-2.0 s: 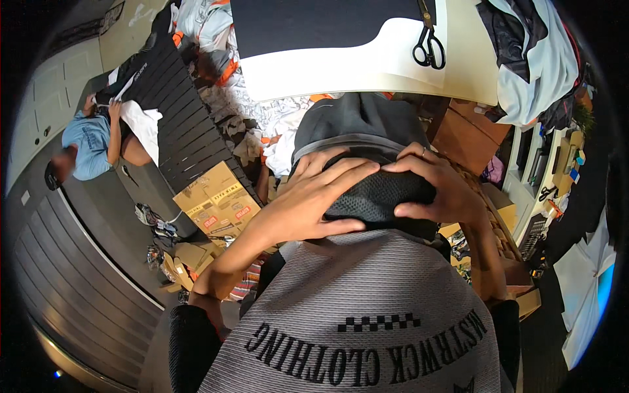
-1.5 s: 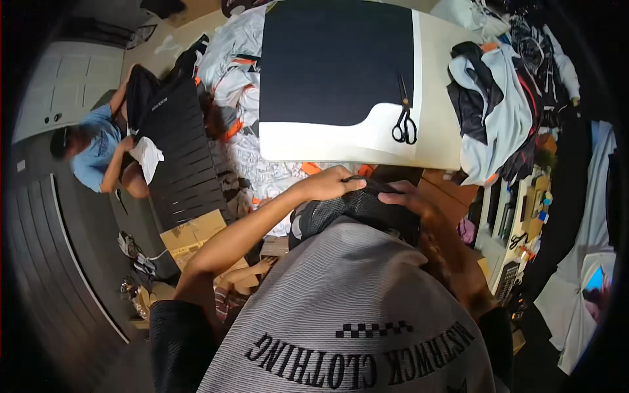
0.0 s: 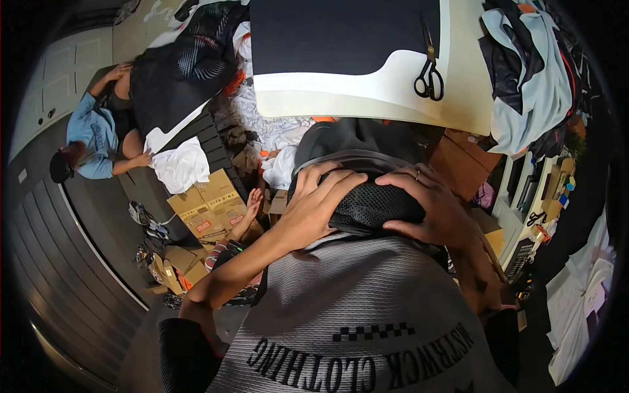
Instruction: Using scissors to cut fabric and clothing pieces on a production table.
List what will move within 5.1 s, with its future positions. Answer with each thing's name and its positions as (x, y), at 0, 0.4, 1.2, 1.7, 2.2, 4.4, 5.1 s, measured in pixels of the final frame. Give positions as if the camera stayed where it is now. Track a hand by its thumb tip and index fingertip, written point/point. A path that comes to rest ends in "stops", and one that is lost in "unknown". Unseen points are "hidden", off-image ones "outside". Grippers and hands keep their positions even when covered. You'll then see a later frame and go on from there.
left hand: (354, 220)/(363, 177) (371, 194)/(369, 152) (341, 225)/(359, 193) (331, 243)/(350, 174) (340, 209)/(336, 145) unknown
right hand: (394, 224)/(384, 181) (417, 201)/(406, 161) (413, 223)/(413, 169) (402, 238)/(406, 191) (408, 168)/(395, 174) (421, 87)/(429, 78) (406, 209)/(413, 187)

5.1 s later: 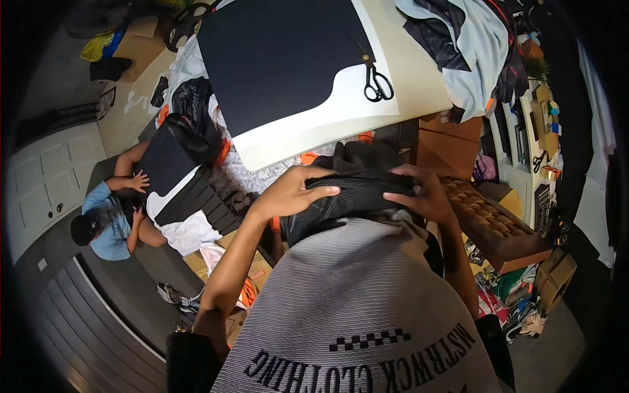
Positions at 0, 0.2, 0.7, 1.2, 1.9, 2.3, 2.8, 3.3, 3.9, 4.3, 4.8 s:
black-handled tailor's scissors: (368, 63) (368, 63) (368, 63) (368, 63) (368, 63) (368, 63) (368, 63) (368, 63) (367, 63) (366, 64) (414, 141)
left hand: (334, 195)/(336, 179) (341, 198)/(345, 181) (346, 183)/(330, 193) (346, 166)/(335, 185) (351, 178)/(342, 188) (352, 195)/(348, 171) (319, 195)/(327, 162) (358, 169)/(369, 144) (388, 320)/(435, 305) (356, 355)/(407, 366) (340, 123)/(338, 104)
right hand: (391, 200)/(390, 180) (396, 198)/(394, 182) (392, 177)/(385, 176) (384, 178)/(380, 169) (392, 183)/(379, 171) (392, 186)/(388, 166) (384, 156)/(374, 144) (392, 146)/(383, 146) (371, 88)/(376, 82) (374, 88)/(378, 85) (412, 163)/(407, 168)

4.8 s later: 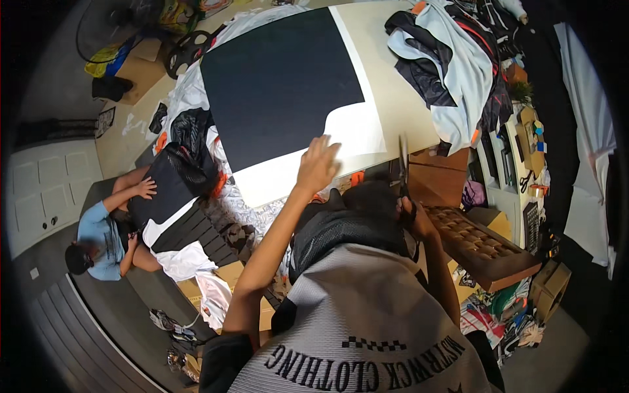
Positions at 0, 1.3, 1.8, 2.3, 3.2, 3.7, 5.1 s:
black-handled tailor's scissors: (404, 179) (407, 98) stops
dark fabric panel with white border: (281, 94) (284, 93) (294, 101) (296, 106) (290, 97) (293, 82) (291, 70)
left hand: (336, 163)/(334, 145) (252, 174)/(240, 169) (270, 191)/(266, 188) (284, 201)/(284, 199) (305, 63)/(312, 47) (296, 63)/(297, 63) (249, 1)/outside
right hand: (402, 199)/(397, 203) (344, 131)/(350, 111) (364, 142)/(367, 120) (376, 161)/(379, 138) (355, 119)/(354, 102) (352, 122)/(351, 105) (340, 93)/(336, 78)

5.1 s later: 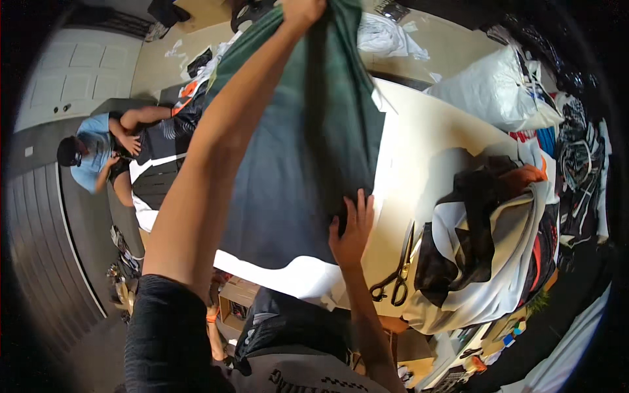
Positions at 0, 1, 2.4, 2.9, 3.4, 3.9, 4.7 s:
black-handled tailor's scissors: (403, 267) (403, 267) (403, 267) (403, 267) (403, 267) (396, 270) (382, 273)
dark fabric panel with white border: (300, 157) (279, 162) (275, 203) (271, 210) (273, 215) (263, 206) (259, 194)
left hand: (317, 9)/(310, 1) (196, 174)/(196, 160) (251, 276)/(238, 258) (283, 281)/(283, 265) (311, 305)/(324, 295) (309, 268)/(315, 255) (312, 264)/(317, 253)
right hand: (337, 221)/(345, 200) (327, 234)/(335, 221) (319, 288)/(335, 277) (320, 305)/(333, 290) (363, 296)/(385, 291) (369, 279)/(391, 278) (364, 288)/(379, 290)

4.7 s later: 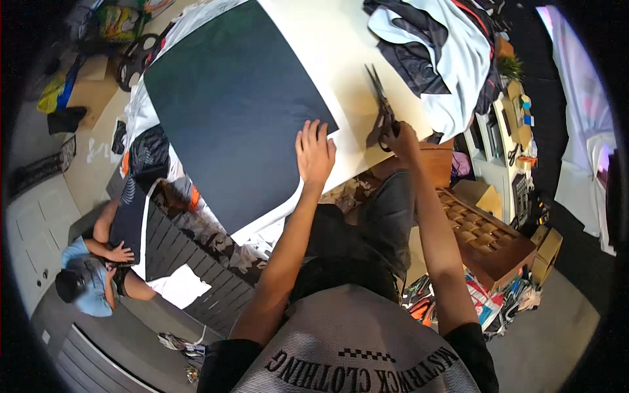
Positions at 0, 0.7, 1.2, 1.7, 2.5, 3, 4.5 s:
black-handled tailor's scissors: (384, 107) (364, 179) (365, 178) (360, 171) (356, 174) (356, 170) (353, 156)
dark fabric panel with white border: (241, 120) (257, 137) (271, 143) stops
left hand: (329, 141)/(324, 126) (332, 141)/(328, 130) (337, 138)/(332, 134) (335, 137)/(332, 134) (333, 134)/(330, 129) (331, 136)/(330, 132) (331, 127)/(329, 123)
right hand: (385, 137)/(396, 130) (368, 214)/(370, 218) (367, 218)/(375, 219) (365, 212)/(374, 213) (363, 224)/(374, 217) (360, 218)/(371, 210) (359, 200)/(369, 200)

